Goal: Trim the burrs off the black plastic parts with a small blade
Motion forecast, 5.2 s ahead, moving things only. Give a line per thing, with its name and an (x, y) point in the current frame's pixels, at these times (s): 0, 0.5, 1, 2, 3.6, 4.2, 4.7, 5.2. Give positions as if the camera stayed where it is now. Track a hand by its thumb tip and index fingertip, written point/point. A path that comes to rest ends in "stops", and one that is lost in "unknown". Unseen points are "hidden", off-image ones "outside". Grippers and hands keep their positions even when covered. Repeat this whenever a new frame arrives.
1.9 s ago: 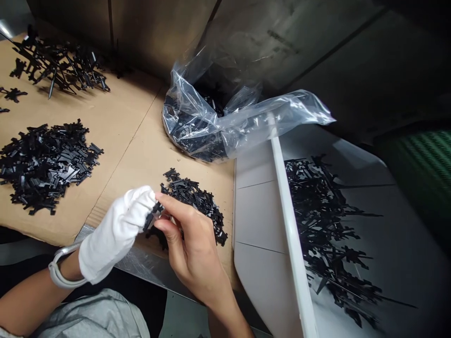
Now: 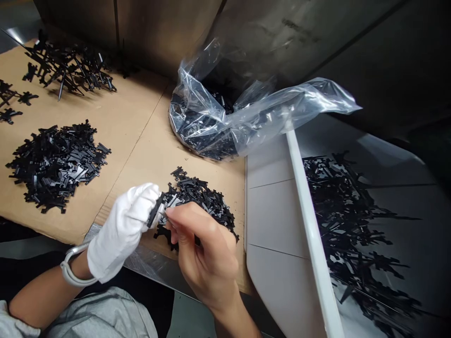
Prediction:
small metal utility knife: (166, 214) (164, 217) (161, 221) (163, 217) (212, 223) (217, 215) (216, 242) (194, 250)
black plastic part: hidden hidden hidden hidden hidden hidden (117, 185) (144, 203)
left hand: (152, 194)/(156, 205) (152, 209)/(160, 197) (156, 197)/(160, 210) (164, 199)/(160, 208) unknown
right hand: (178, 220)/(162, 218) (149, 230)/(158, 222) (149, 222)/(158, 222) (147, 226)/(159, 221) (181, 216)/(195, 211) (195, 214)/(201, 205) (177, 237)/(191, 223) (162, 263)/(185, 250)

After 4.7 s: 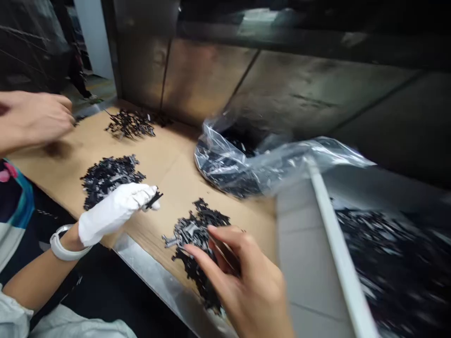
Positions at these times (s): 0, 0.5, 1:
small metal utility knife: (225, 254) (205, 250) (202, 252)
black plastic part: (151, 200) (170, 218) (192, 239)
right hand: (194, 244)/(206, 237) (181, 253)/(199, 249) (192, 255)/(196, 251)

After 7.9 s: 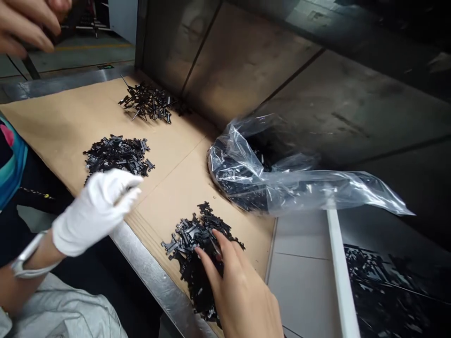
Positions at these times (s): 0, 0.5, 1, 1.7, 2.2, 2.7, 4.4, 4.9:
small metal utility knife: hidden hidden hidden hidden (209, 280) hidden (219, 293) hidden
black plastic part: hidden hidden (92, 159) (201, 271) (190, 255) (183, 262) (184, 262) (190, 271)
left hand: (135, 190)/(138, 180) (100, 164)/(94, 174) (104, 157)/(110, 156) unknown

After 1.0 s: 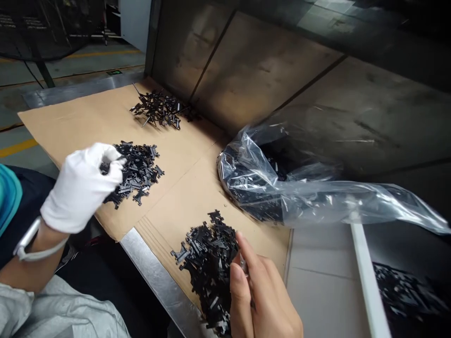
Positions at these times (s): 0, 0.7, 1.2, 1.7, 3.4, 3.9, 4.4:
small metal utility knife: hidden hidden (231, 301) hidden (241, 315) hidden hidden
black plastic part: (106, 166) (219, 288) (205, 268) (196, 274) (196, 273) (204, 285) (197, 264)

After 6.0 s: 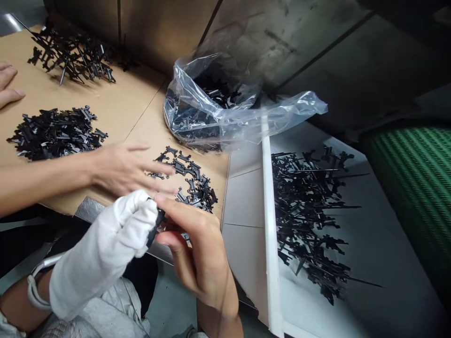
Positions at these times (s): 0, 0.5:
left hand: (158, 170)/(172, 183) (175, 182)/(184, 181)
right hand: (152, 235)/(147, 200) (170, 231)/(161, 185)

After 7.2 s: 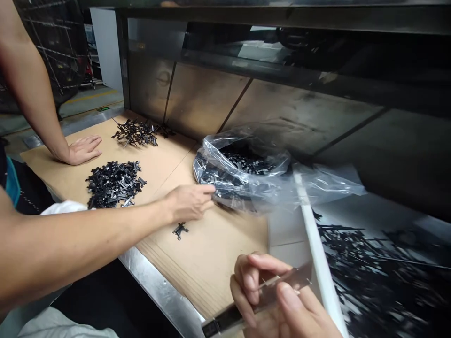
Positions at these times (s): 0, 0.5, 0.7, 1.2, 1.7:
small metal utility knife: hidden (208, 290) (237, 288) (225, 276) (231, 286)
black plastic part: hidden (186, 266) (194, 263) (208, 260) (205, 271)

